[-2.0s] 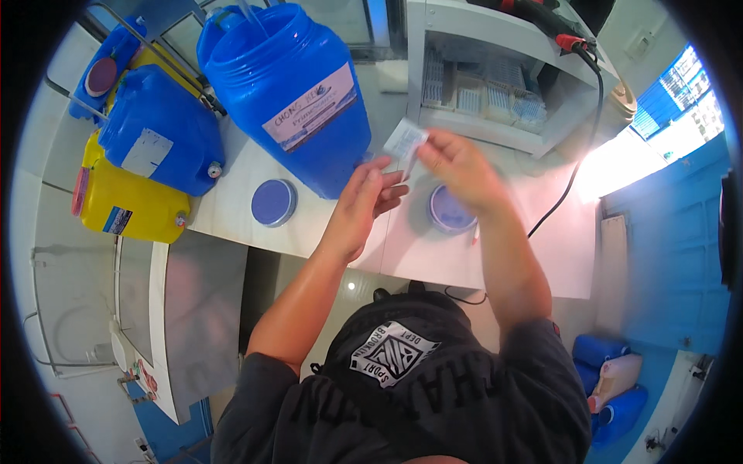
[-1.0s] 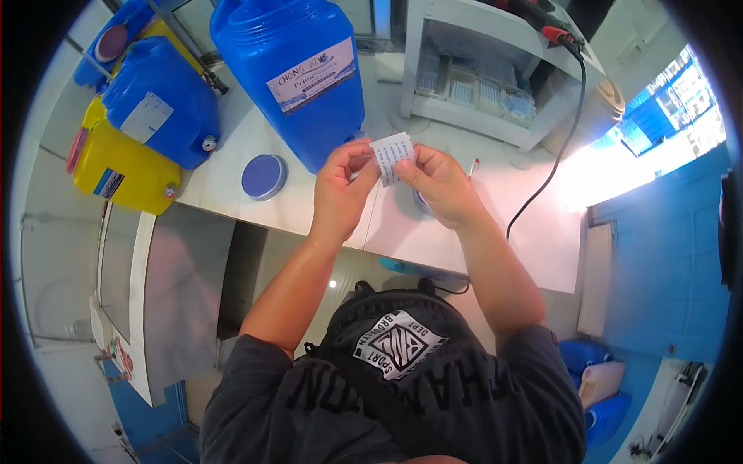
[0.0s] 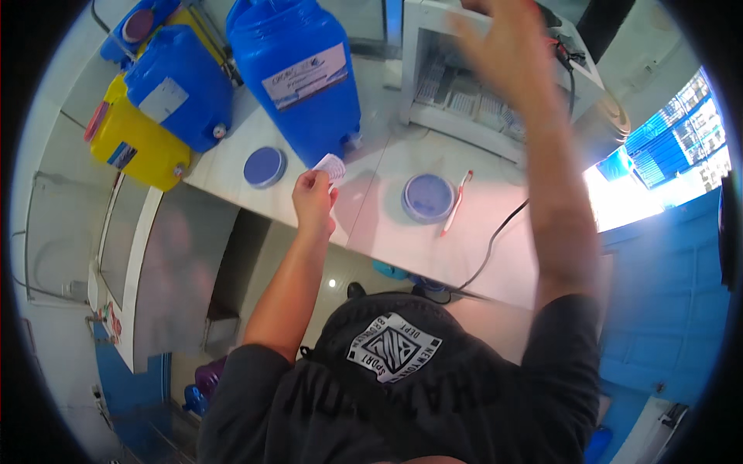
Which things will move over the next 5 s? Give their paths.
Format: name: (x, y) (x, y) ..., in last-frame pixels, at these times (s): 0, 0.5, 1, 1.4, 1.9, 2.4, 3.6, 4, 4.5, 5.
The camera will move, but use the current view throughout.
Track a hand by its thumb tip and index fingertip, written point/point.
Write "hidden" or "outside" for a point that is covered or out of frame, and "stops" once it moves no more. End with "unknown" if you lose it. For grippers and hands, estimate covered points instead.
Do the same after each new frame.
printed clear plastic seal: (330, 169) (347, 148) (349, 138) (348, 139) (350, 140) (351, 140) (355, 143) hidden hidden hidden
red and black heat gun: (536, 16) (501, 5) (615, 14) (631, 102) (566, 132) (477, 147) outside outside hidden hidden
left hand: (325, 170)/(322, 171) (351, 149)/(343, 155) (357, 144)/(342, 146) (358, 154)/(348, 148) (366, 152)/(338, 138) (364, 153)/(347, 138) (350, 207)/(344, 185) (235, 255)/(235, 243) (109, 247)/(126, 234) (119, 218)/(114, 210)
right hand: (457, 27)/(480, 22) (496, 7)/(521, 26) (620, 31)/(580, 23) (640, 181)/(598, 115) (560, 194)/(549, 159) (485, 193)/(483, 176) (555, 47)/(544, 41) outside (227, 232)/(229, 224) (198, 214)/(203, 205)

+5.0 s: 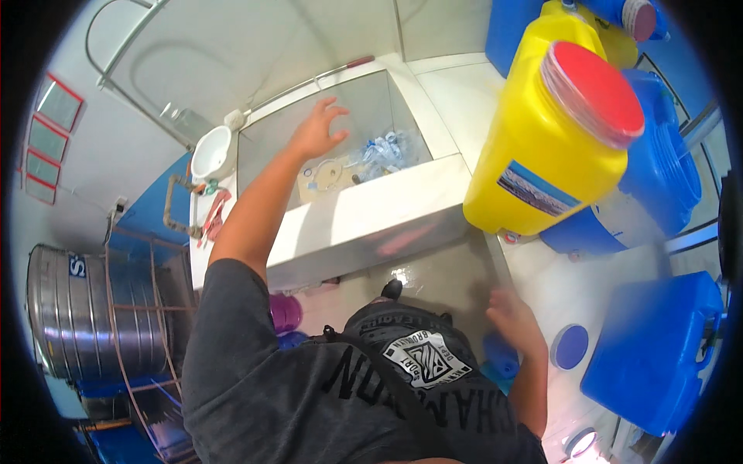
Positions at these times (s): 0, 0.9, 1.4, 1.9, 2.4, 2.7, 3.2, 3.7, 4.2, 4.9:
left hand: (344, 134)/(345, 113) (300, 45)/(305, 45) (415, 137)/(414, 141) (493, 188)/(492, 207) (447, 157)/(444, 170) (433, 161)/(433, 174) (452, 247)/(446, 256) (444, 295)/(435, 293) (510, 229)/(503, 213) (587, 217)/(600, 140)
right hand: (489, 313)/(494, 294) (468, 337)/(482, 327) (486, 386)/(499, 377) (566, 442)/(575, 441) (583, 442)/(591, 440) unknown

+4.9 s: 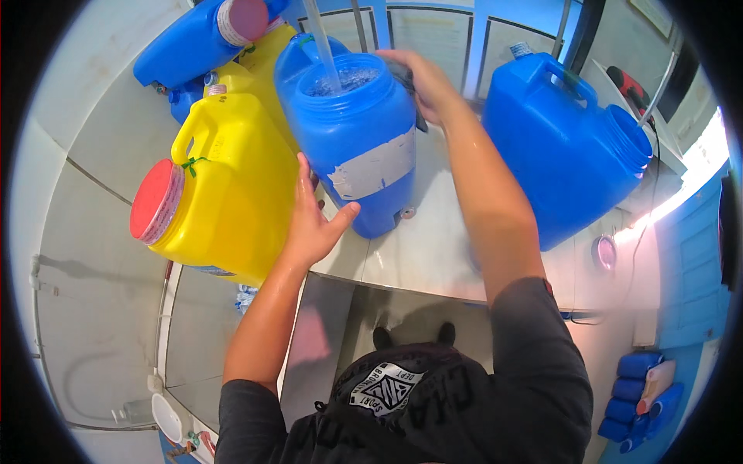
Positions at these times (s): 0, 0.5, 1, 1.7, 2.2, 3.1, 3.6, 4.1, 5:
dark gray cloth: (405, 84) (381, 130) (414, 125) (444, 158) (688, 169) (664, 134) stops
round blue-purple lid: (490, 250) (490, 250) (490, 250) (332, 174) (363, 73) (368, 76) (396, 69) (294, 83) (570, 399)
blue water jug with torn white label: (354, 139) (350, 128) (347, 142) (347, 142) (347, 142) (347, 142) (347, 142) (318, 143) (463, 359)
left hand: (355, 203)/(300, 152) (325, 199)/(301, 168) (472, 298)/(483, 268) (337, 259)/(287, 159) (342, 71)/(331, 44) (369, 72)/(331, 56) (382, 102)/(348, 58) (285, 52)/(297, 44) (421, 377)/(436, 353)
right hand: (395, 51)/(374, 52) (337, 171)/(319, 159) (428, 128)/(415, 108) (414, 150)/(408, 141) (685, 175)/(689, 152) (557, 129)/(555, 127) (573, 146)/(569, 147) (626, 241)/(618, 238) (483, 395)/(548, 341)

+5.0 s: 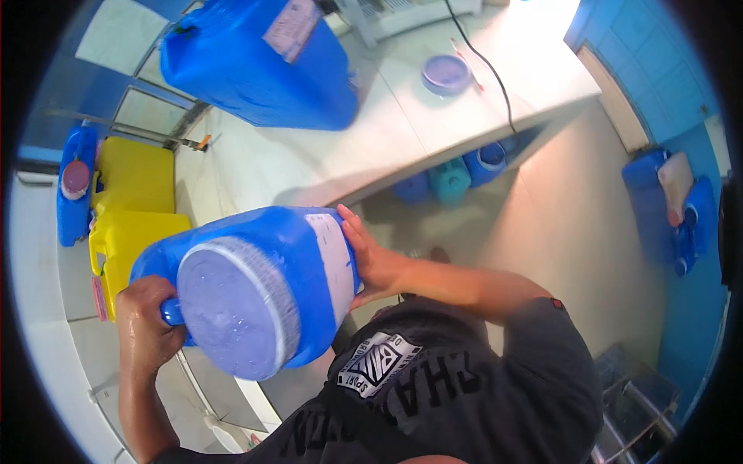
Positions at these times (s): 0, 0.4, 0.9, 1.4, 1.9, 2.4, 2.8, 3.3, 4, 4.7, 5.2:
round blue-purple lid: (236, 307) (453, 267) (543, 192) (609, 129) (609, 129) (609, 129) hidden hidden hidden hidden hidden
blue water jug with torn white label: (273, 284) (389, 294) (514, 214) (593, 148) stops
yellow water jug with label: (130, 249) (130, 249) (130, 249) (130, 249) (130, 249) (122, 273) (125, 224) (152, 219) (112, 247) (144, 202) (145, 195)
round red lid: (99, 298) hidden hidden hidden hidden (102, 278) (157, 194) (234, 169) (241, 148) (223, 139) (235, 131)
left hand: (179, 315)/(172, 296) (380, 310)/(372, 299) (528, 213)/(517, 206) (566, 218)/(561, 205) (91, 236)/(84, 232) (81, 251)/(88, 249) (147, 207)/(136, 201) (208, 187)/(199, 177) (172, 212)/(162, 206) (89, 187)/(100, 187) (148, 211)/(124, 228)
right hand: (344, 308)/(341, 225) (549, 284)/(552, 274) (591, 375)/(592, 377) (568, 251)/(570, 245) (346, 241)/(348, 231) (234, 222)/(237, 213) (192, 144)/(214, 167) (218, 159)/(233, 152) (253, 168)/(231, 123) (214, 138)/(220, 137) (225, 131)/(234, 126)

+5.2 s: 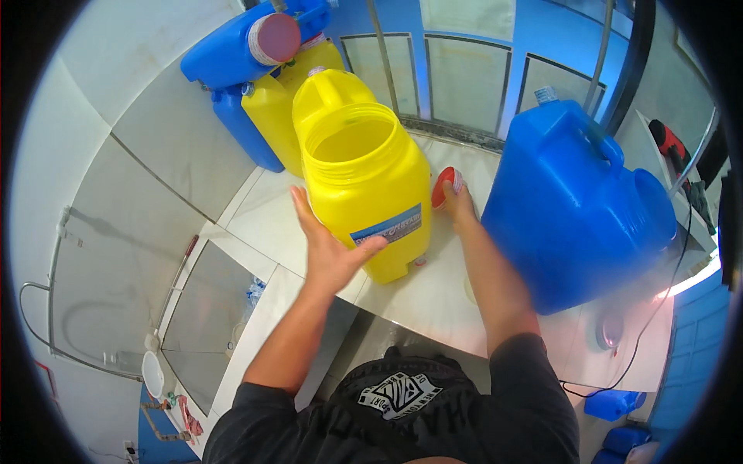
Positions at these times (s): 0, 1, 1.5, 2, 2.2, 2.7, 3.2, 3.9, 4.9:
round red lid: (446, 188) (520, 324) stops
blue water jug with red lid: (250, 44) (240, 43) (244, 50) (143, 139) (184, 190) (254, 205) (257, 211) stops
printed clear plastic seal: hidden hidden hidden hidden hidden hidden hidden (595, 312) (572, 314)
left hand: (364, 217)/(295, 175) (292, 37)/(296, 8) (275, 56)/(264, 41) (75, 164)/(82, 163) (116, 166)/(126, 173) (199, 135)/(203, 129) (183, 137)/(170, 117) (582, 336)/(582, 320) (568, 311)/(567, 306)
right hand: (444, 182)/(449, 182) (491, 356)/(507, 329) (491, 351)/(503, 331) (474, 337)/(476, 324) (457, 330)/(455, 320) (577, 322)/(582, 315) (630, 243)/(634, 236) (602, 325)/(595, 308) (602, 332)/(608, 314)

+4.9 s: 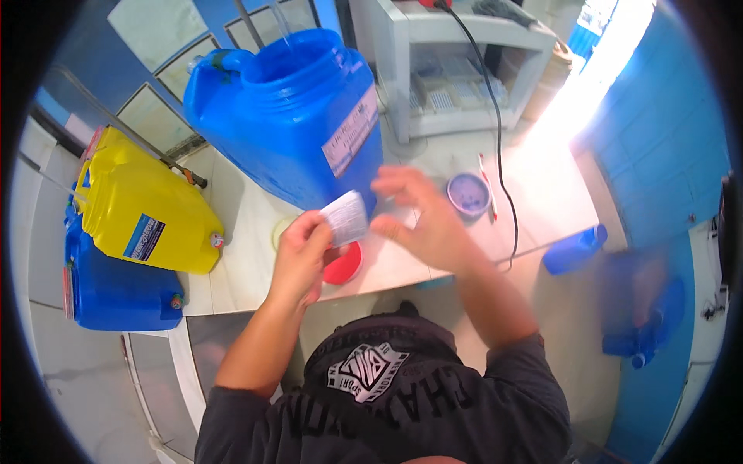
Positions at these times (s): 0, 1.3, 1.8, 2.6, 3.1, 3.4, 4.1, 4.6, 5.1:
red and black heat gun: (432, 3) (575, 40) (235, 261) (211, 282) (216, 285) (448, 178) (463, 4) outside outside
blue water jug with red lid: (122, 290) (122, 290) (122, 290) (122, 290) (122, 290) (122, 290) (103, 280) (88, 283) (88, 283)
printed clear plastic seal: (344, 218) (183, 302) (186, 299) (188, 298) (189, 296) (184, 302) hidden hidden hidden
left hand: (329, 220)/(336, 214) (181, 307)/(184, 310) (193, 299)/(176, 303) (199, 305)/(182, 300) (193, 304)/(188, 304) (186, 305)/(190, 303) (165, 298)/(162, 291) (114, 258)/(105, 252) (80, 211)/(76, 211)
right hand: (379, 218)/(378, 194) (624, 128)/(580, 34) (264, 308)/(257, 286) (227, 309)/(227, 301) (240, 317)/(238, 307) (545, 306)/(593, 250) outside (519, 125)/(535, 105) (422, 184)/(427, 161)

